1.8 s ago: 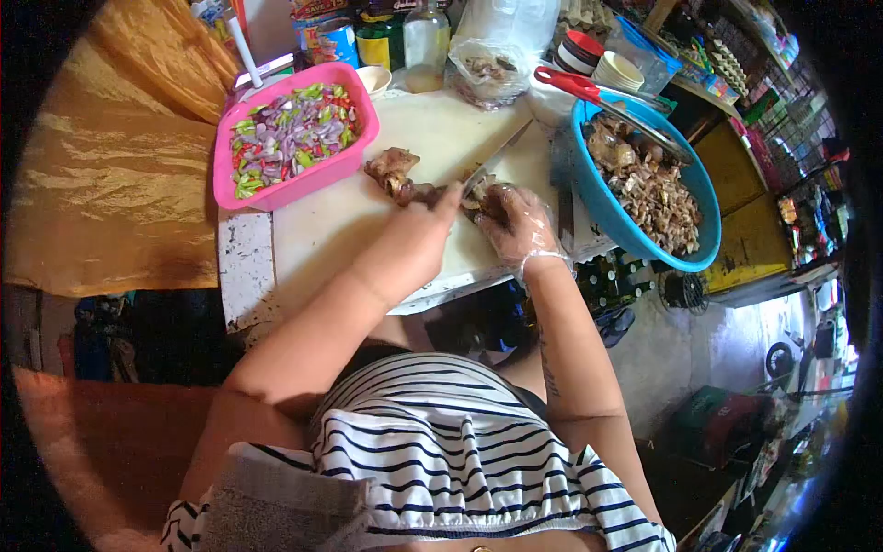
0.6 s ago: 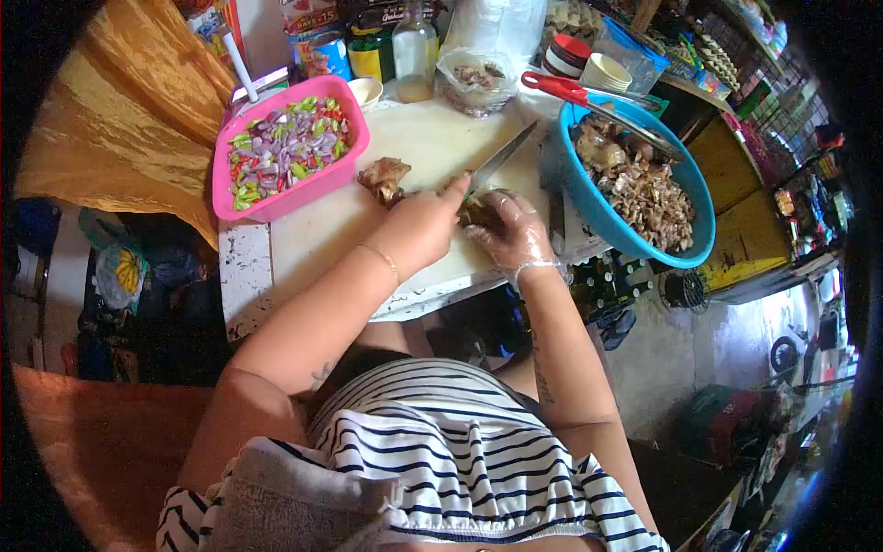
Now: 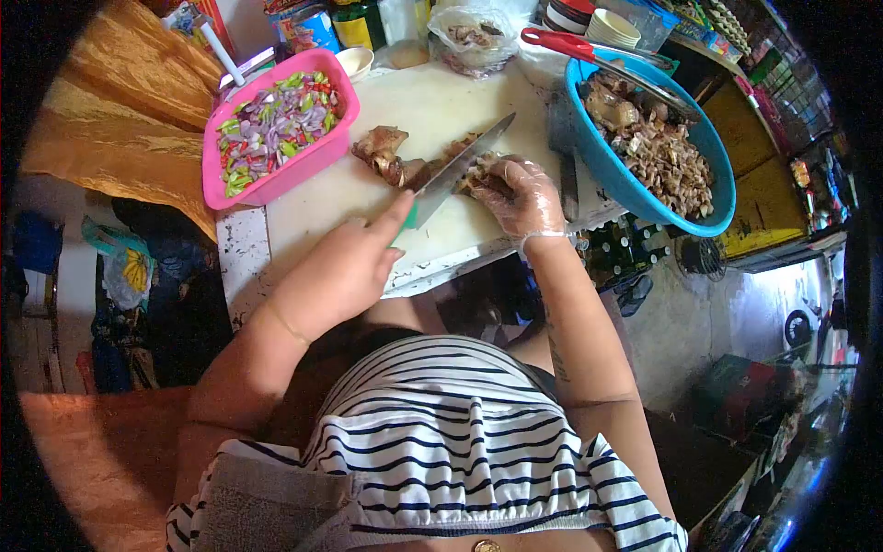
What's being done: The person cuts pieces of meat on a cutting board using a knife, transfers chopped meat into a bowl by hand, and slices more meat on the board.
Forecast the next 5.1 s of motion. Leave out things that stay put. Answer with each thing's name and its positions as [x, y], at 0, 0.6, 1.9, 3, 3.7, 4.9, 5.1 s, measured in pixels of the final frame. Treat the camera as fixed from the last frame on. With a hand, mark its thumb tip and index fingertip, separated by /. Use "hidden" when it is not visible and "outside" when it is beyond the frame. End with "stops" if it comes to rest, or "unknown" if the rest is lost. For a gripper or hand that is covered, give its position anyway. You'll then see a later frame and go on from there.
green-handled knife: [450, 177] [485, 130] [473, 148] [488, 138] [467, 156] [458, 142] [452, 138]
left hand: [392, 254]/[405, 192] [432, 213]/[443, 153] [419, 242]/[423, 177] [434, 222]/[449, 170] [413, 250]/[426, 188] [417, 219]/[422, 165] [408, 221]/[413, 160]

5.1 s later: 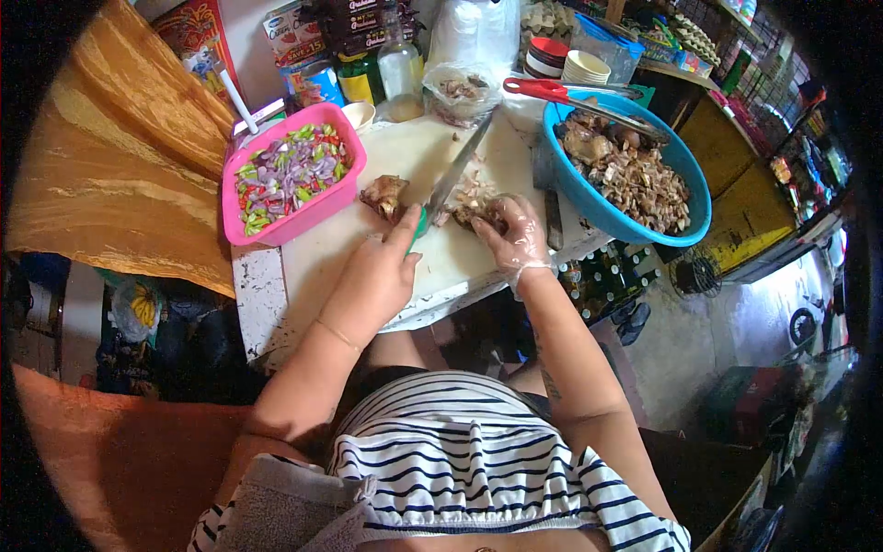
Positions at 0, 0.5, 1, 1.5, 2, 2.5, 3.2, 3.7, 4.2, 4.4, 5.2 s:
green-handled knife: [447, 182] [472, 178] [464, 161] [464, 179] [456, 180] [460, 175] [458, 181] [400, 168] [398, 162] [398, 164] [466, 193]
left hand: [412, 255]/[415, 202] [435, 246]/[441, 192] [433, 242]/[439, 189] [432, 250]/[441, 204] [425, 244]/[434, 198] [425, 243]/[433, 198] [428, 249]/[434, 203] [390, 261]/[366, 217] [391, 263]/[365, 220] [392, 261]/[366, 217] [425, 268]/[434, 217]
right hand: [480, 226]/[492, 209] [477, 227]/[486, 218] [476, 230]/[482, 216] [477, 229]/[484, 215] [475, 230]/[485, 217] [476, 228]/[483, 216] [478, 228]/[483, 217] [501, 177]/[507, 179] [446, 153]/[453, 154] [446, 180]/[445, 172] [472, 232]/[477, 222]

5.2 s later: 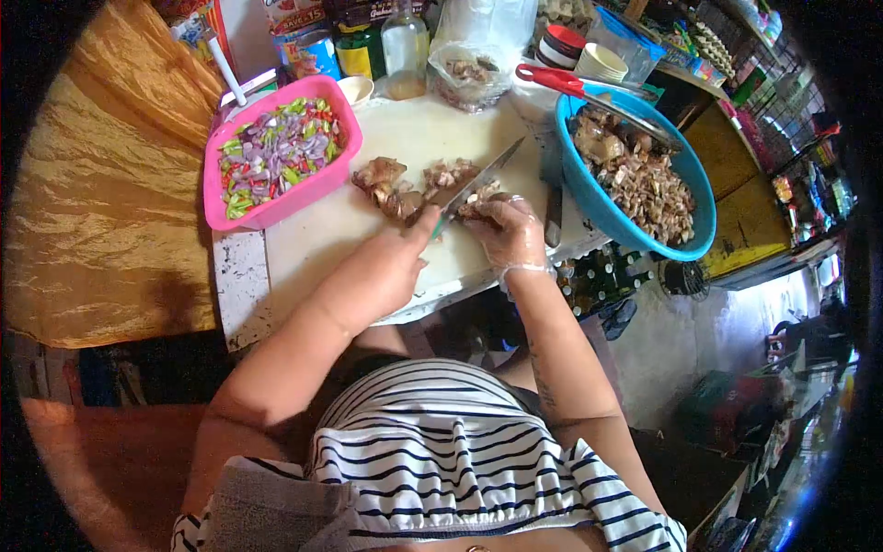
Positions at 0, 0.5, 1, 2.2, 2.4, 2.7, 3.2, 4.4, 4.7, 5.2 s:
green-handled knife: [472, 186] [483, 179] [490, 173] [480, 182] [460, 187] [481, 192] [496, 177] [476, 204] [496, 179] [468, 185]
cooked meat, cut into bits: [473, 201] [473, 201] [481, 205] [477, 207] [477, 206] [477, 209] [478, 207] [468, 200] [456, 182] [461, 205]
left hand: [422, 266]/[434, 210] [424, 261]/[440, 201] [449, 242]/[458, 189] [432, 240]/[444, 187] [416, 258]/[427, 198] [431, 268]/[445, 207] [440, 243]/[462, 194] [429, 294]/[440, 233] [462, 248]/[469, 197] [413, 270]/[428, 209]

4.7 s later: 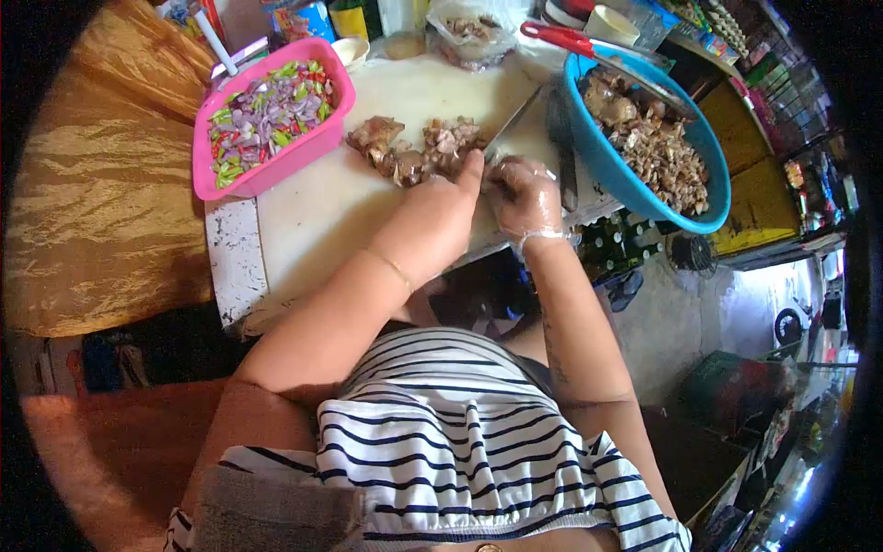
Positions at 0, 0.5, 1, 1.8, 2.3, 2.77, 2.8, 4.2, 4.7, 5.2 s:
green-handled knife: [501, 135] [470, 139] [487, 133] [461, 169] [476, 138] [470, 165] [477, 159] [450, 148] [474, 174] [478, 147]
cooked meat, cut into bits: [458, 142] [465, 166] [451, 143] [465, 154] [472, 169] [458, 146] [457, 143] [474, 178] [461, 156] [473, 169]
left hand: [463, 208]/[471, 154] [410, 232]/[426, 165] [434, 200]/[450, 153] [397, 260]/[416, 195] [431, 203]/[449, 147] [421, 241]/[438, 179] [428, 235]/[443, 173] [402, 235]/[409, 171] [411, 263]/[429, 203] [430, 222]/[438, 162]
right hand: [488, 187]/[493, 175] [465, 194]/[464, 175] [469, 192]/[465, 179] [469, 192]/[480, 187] [475, 199]/[477, 192] [475, 196]/[476, 189] [474, 196]/[475, 188] [493, 202]/[505, 184] [472, 198]/[475, 187] [492, 202]/[501, 184]

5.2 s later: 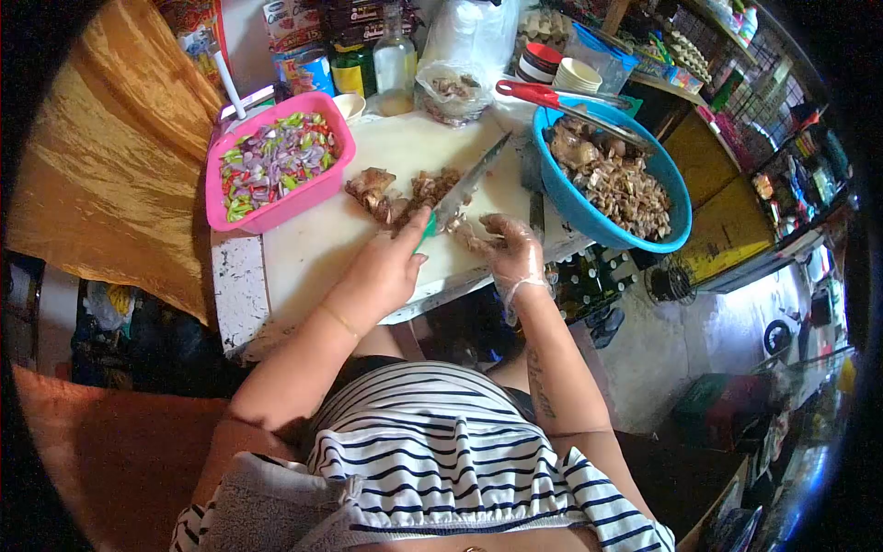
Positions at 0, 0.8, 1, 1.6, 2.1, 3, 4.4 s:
green-handled knife: [458, 193] [469, 188] [467, 189] [467, 189] [466, 183] [477, 178] [379, 182]
cooked meat, cut into bits: [455, 214] [443, 193] [440, 192] [439, 193] [450, 195] [445, 193] [425, 196]
left hand: [419, 258]/[425, 206] [431, 262]/[440, 210] [427, 256]/[436, 204] [430, 257]/[438, 208] [428, 235]/[440, 193] [441, 246]/[449, 200] [370, 252]/[348, 210]
right hand: [472, 242]/[479, 226] [468, 229]/[465, 219] [467, 231]/[468, 221] [500, 217]/[498, 203] [473, 214]/[472, 205] [480, 222]/[475, 216] [413, 219]/[420, 165]

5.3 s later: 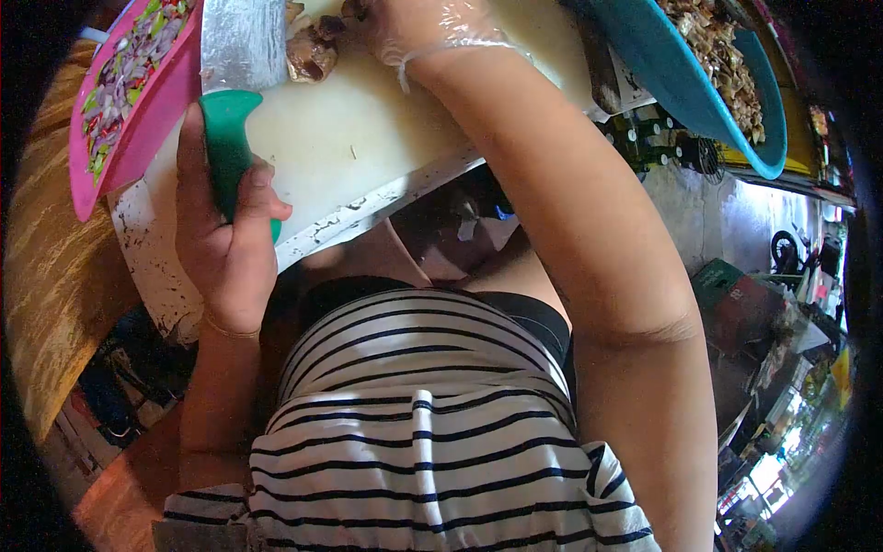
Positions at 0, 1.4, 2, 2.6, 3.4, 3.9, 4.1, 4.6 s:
green-handled knife: [243, 48] outside outside [201, 5] [179, 22] [198, 10] [201, 11] [199, 30]
cooked meat, cut into bits: [362, 11] hidden [735, 73] hidden hidden hidden hidden hidden
browned meat chunk: [309, 50] [309, 50] [309, 50] [309, 50] [309, 50] [294, 38] [304, 36] [279, 35]
left hand: [261, 170]/[205, 112] [262, 171]/[211, 102] [264, 167]/[216, 100] [247, 177]/[184, 118] [235, 174]/[176, 120] [248, 176]/[176, 118] [243, 177]/[176, 124] [234, 182]/[176, 134]

